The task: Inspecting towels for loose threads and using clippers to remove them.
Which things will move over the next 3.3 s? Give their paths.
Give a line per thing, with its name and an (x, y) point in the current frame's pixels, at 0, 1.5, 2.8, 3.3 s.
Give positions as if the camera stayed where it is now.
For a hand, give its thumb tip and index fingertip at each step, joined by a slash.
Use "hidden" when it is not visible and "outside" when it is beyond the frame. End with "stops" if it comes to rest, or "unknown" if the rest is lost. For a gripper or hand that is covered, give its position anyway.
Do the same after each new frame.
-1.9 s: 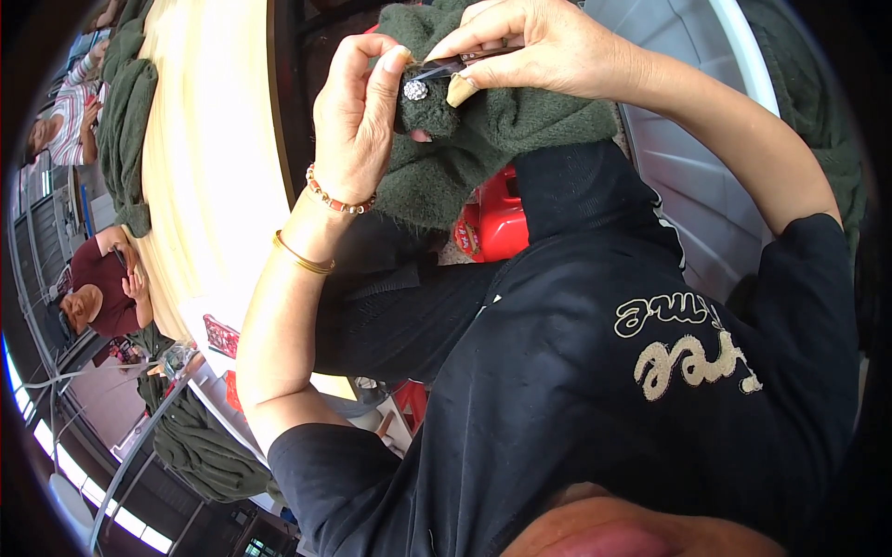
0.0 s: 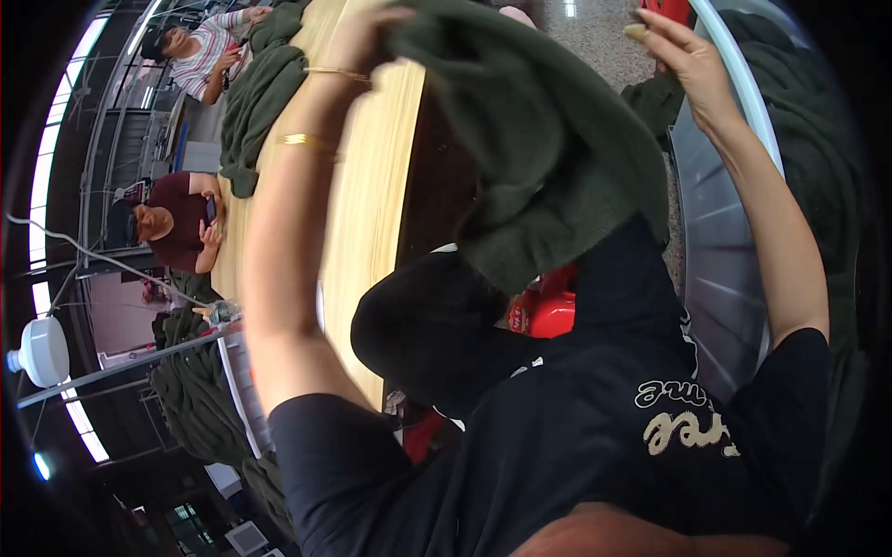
dark green knit garment: (551, 146) (254, 219) stops
dark green knit garment: hidden (840, 250) (826, 245) (564, 99)
left hand: (415, 3)/outside (462, 150)/(469, 143) (495, 153)/(513, 129) (418, 72)/(436, 68)

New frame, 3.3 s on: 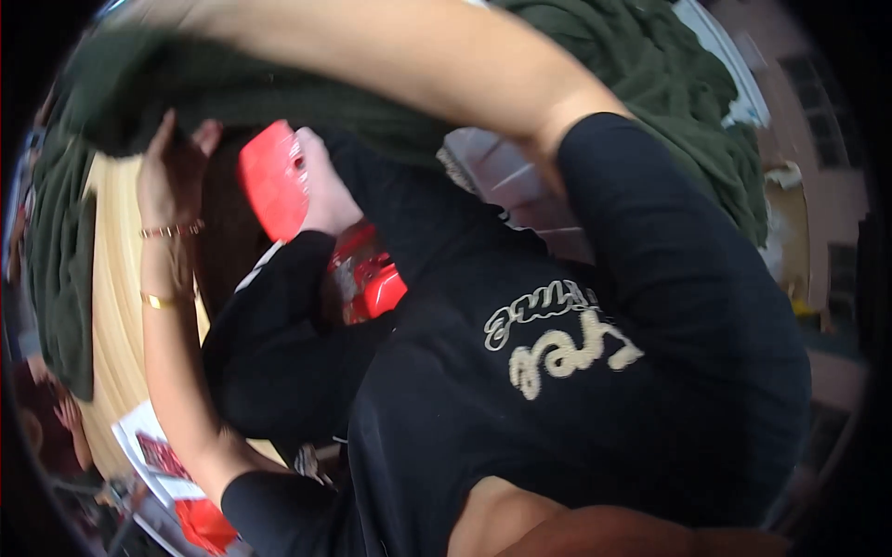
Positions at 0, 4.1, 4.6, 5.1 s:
dark green knit garment: (293, 97) (307, 143) (319, 92) (296, 134)
left hand: (168, 132)/(181, 124) (210, 156)/(220, 146) (321, 151)/(273, 102) (273, 112)/(291, 113)
right hand: (88, 72)/(87, 85) outside unknown

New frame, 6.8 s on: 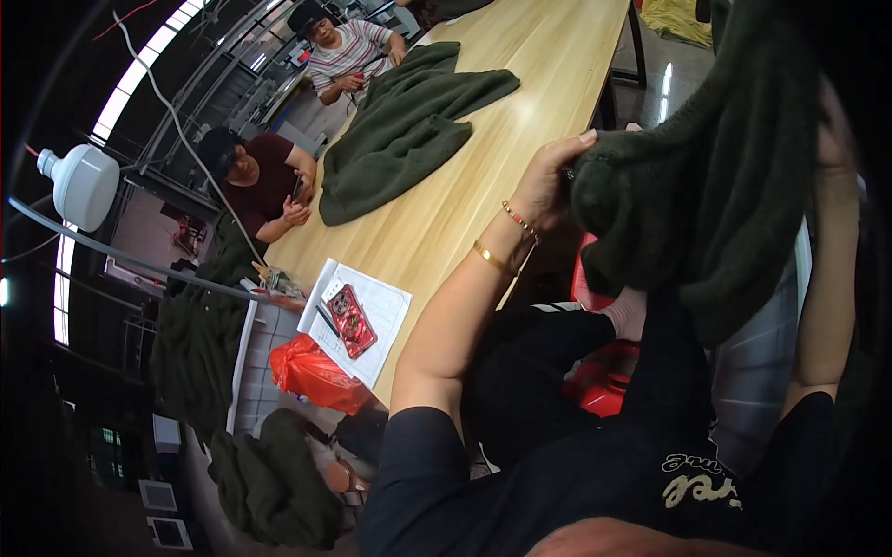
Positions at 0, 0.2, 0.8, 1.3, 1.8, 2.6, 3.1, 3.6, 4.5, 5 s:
dark green knit garment: (704, 188) (702, 256) (676, 293) (673, 290) (677, 295) (666, 296) stops
small black thread clippers: hidden hidden (695, 241) hidden hidden (682, 268) (678, 266) (676, 268) (675, 260) (677, 269)
left hand: (612, 138)/(633, 150) (670, 222)/(680, 221) (651, 257)/(665, 246) (626, 281)/(638, 258) (661, 259)/(659, 256) (656, 256)/(654, 255) (660, 251)/(659, 251) (661, 254)/(660, 254) (655, 228)/(653, 232) (657, 250)/(658, 247)

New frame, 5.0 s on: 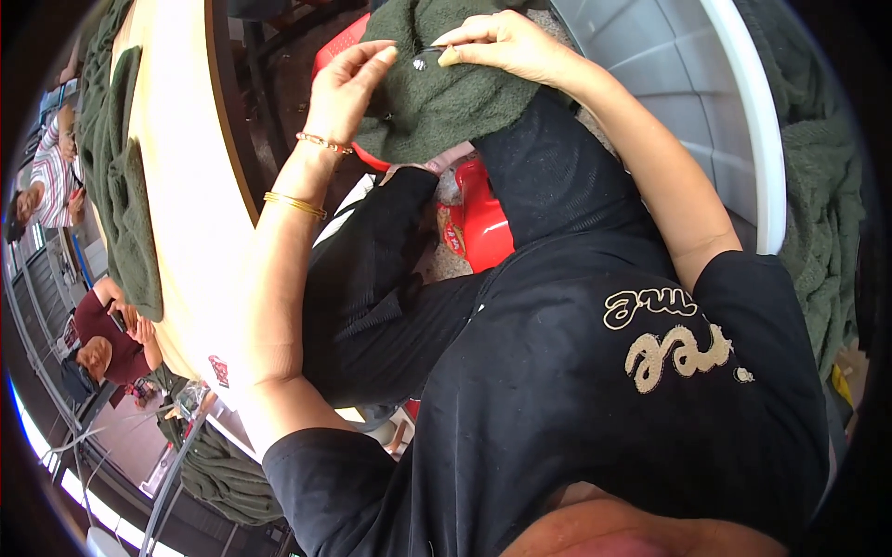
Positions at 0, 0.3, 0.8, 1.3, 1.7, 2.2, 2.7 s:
small black thread clippers: (439, 49) (447, 45) (444, 42) (429, 34) (424, 50) (429, 36) (433, 52)
left hand: (391, 54)/(392, 47) (416, 52)/(414, 48) (410, 49)/(416, 50) (388, 39)/(394, 37) (391, 45)/(394, 42) (389, 39)/(393, 38) (407, 43)/(409, 40)
right hand: (453, 59)/(443, 47) (459, 55)/(445, 43) (458, 54)/(446, 42) (443, 43)/(427, 34) (434, 61)/(416, 51) (448, 40)/(426, 36) (451, 56)/(424, 49)

